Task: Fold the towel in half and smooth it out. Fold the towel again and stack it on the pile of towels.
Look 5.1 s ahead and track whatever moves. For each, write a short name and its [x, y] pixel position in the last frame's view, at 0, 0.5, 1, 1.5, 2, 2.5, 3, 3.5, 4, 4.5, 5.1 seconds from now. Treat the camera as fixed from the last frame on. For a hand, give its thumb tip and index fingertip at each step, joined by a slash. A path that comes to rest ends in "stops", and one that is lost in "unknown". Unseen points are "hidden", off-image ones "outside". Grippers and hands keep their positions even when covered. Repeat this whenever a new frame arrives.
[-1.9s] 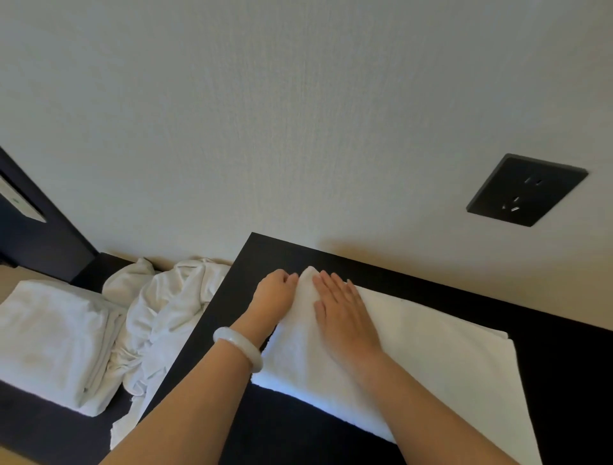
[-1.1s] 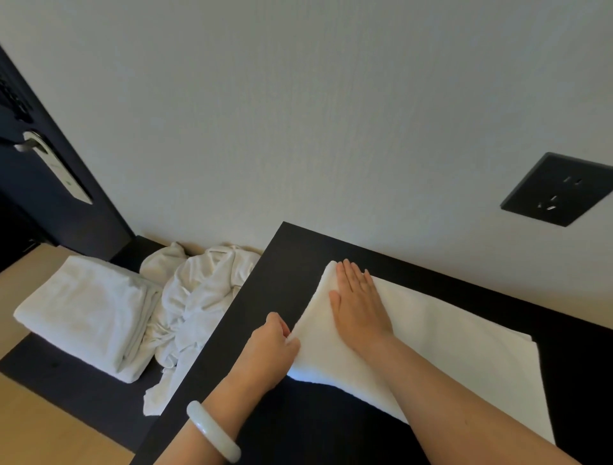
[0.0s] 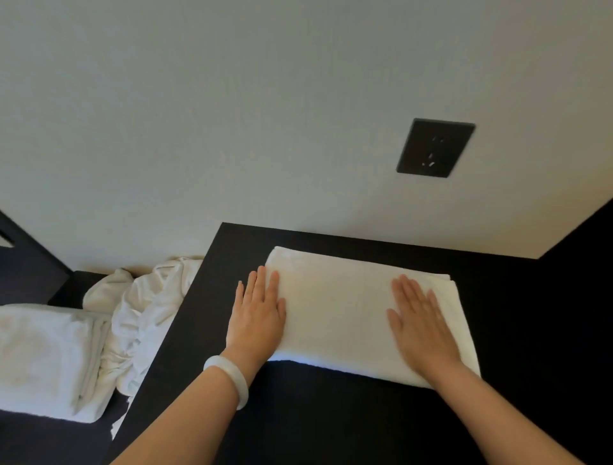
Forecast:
folded white towel: [359, 316] [360, 316] [360, 314] [360, 313] [362, 317] [348, 337] [104, 412] outside outside outside outside
left hand: [280, 297]/[270, 266] [298, 311]/[292, 278] [327, 288]/[323, 262] [307, 276]/[304, 251] [274, 282]/[252, 275] [246, 301]/[252, 307] [4, 381]/[22, 382] outside outside outside outside
right hand: [393, 306]/[400, 277] [433, 326]/[438, 292] [398, 292]/[400, 265] [417, 278]/[424, 260] [457, 324]/[481, 316] [425, 308]/[428, 303] [225, 325]/[229, 320] [21, 404]/[24, 404] [9, 357]/[11, 352] [71, 350]/[73, 349] [69, 356]/[96, 345]

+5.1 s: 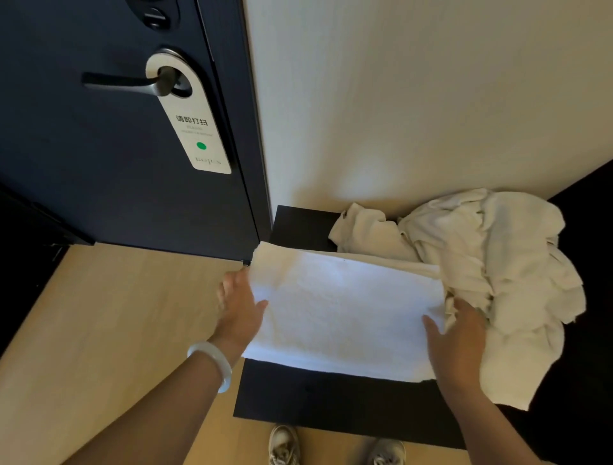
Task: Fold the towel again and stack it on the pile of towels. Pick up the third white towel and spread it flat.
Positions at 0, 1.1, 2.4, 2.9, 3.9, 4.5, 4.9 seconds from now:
folded white towel: [345, 314] [317, 293] stops
large rumpled white towel: [503, 278] [516, 284] hidden outside outside outside outside
left hand: [267, 299]/[252, 271] [493, 296]/[488, 251] unknown
right hand: [426, 317]/[454, 303] [513, 265]/[543, 252] unknown

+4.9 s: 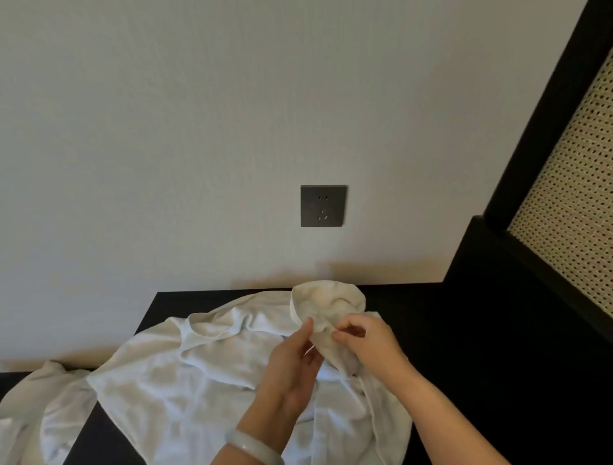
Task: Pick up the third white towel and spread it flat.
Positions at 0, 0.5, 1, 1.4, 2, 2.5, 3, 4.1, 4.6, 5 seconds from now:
large rumpled white towel: [259, 383] [252, 373] [245, 382] [247, 377] [252, 369] [253, 378] [274, 363] [284, 38] [330, 239] [338, 302]
left hand: [316, 325]/[329, 327] [329, 271]/[342, 265] [359, 330]/[349, 317] [330, 310]/[326, 334] [360, 302]/[366, 311] [370, 323]/[387, 312] [397, 316]/[396, 311] outside [283, 223]/[256, 221] [321, 269]/[305, 289]
right hand: [331, 333]/[330, 334] [375, 260]/[365, 264] [348, 311]/[349, 305] [364, 307]/[362, 306] [365, 301]/[362, 300] [385, 321]/[379, 314] [485, 311]/[482, 310] outside outside [441, 53]/[436, 40]

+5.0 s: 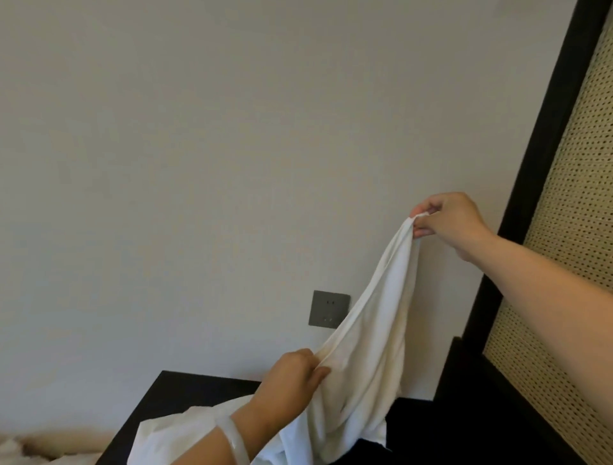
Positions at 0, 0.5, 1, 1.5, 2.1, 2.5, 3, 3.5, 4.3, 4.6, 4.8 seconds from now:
large rumpled white towel: [340, 393] [342, 374] [325, 249] [346, 190] [344, 248] [337, 265] [324, 294] [323, 297] [351, 228] [364, 184] [338, 302]
left hand: [329, 362]/[313, 380] [294, 335]/[281, 358] [297, 103]/[285, 118] [266, 61]/[240, 59] [266, 133]/[253, 136] [275, 144]/[262, 148] [271, 162]/[264, 165] [262, 177]/[257, 176] [277, 140]/[275, 139] [278, 48]/[290, 50] [266, 190]/[269, 193]
right hand: [417, 225]/[413, 221] [434, 232]/[430, 228] [504, 148]/[506, 142] [506, 87]/[517, 84] [501, 188]/[514, 178] [492, 228]/[498, 219] [448, 249]/[461, 261] [455, 237]/[459, 235] [471, 163]/[475, 161] [521, 92]/[530, 85] [461, 240]/[471, 231]

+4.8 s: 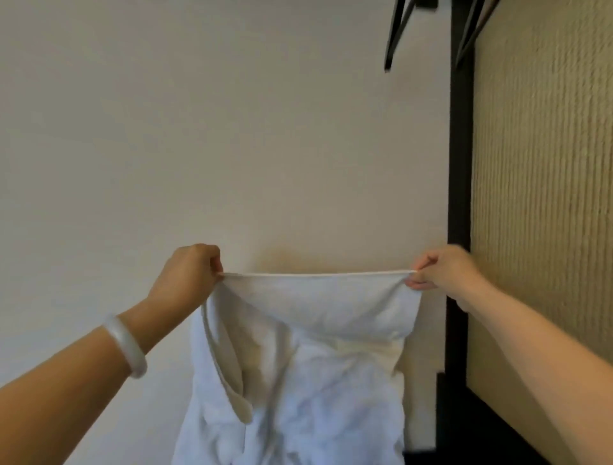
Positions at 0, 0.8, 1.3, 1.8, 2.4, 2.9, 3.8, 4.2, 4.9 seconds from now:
large rumpled white towel: [302, 374] outside outside outside outside outside outside outside outside
left hand: [215, 272]/[217, 276] outside outside outside outside outside outside outside outside
right hand: [409, 284]/[414, 275] outside outside outside outside outside outside outside outside

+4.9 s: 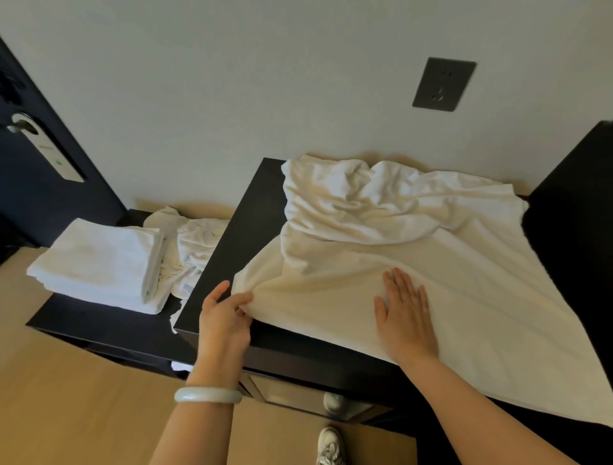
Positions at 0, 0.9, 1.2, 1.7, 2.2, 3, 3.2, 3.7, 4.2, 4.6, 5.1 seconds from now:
large rumpled white towel: [407, 268] [382, 268] [385, 265] [383, 254] [361, 256] [340, 259] [343, 258] [354, 267] [358, 272] [360, 275] [368, 270]
left hand: [251, 295]/[228, 280] [191, 295]/[198, 290] [237, 248]/[234, 246] [264, 237]/[255, 246] [218, 228]/[214, 246] [189, 273]/[182, 294] [193, 269]/[182, 265] [268, 288]/[264, 268] [292, 271]/[288, 245] [353, 274]/[348, 250] [374, 284]/[376, 261]
right hand: [381, 295]/[390, 271] [355, 295]/[364, 265] [357, 281]/[362, 273] [358, 272]/[358, 266] [341, 269]/[347, 248] [327, 278]/[341, 249] [325, 277]/[339, 249] [316, 297]/[330, 268] [407, 283]/[419, 260] [483, 302]/[492, 281] [565, 365]/[574, 344]

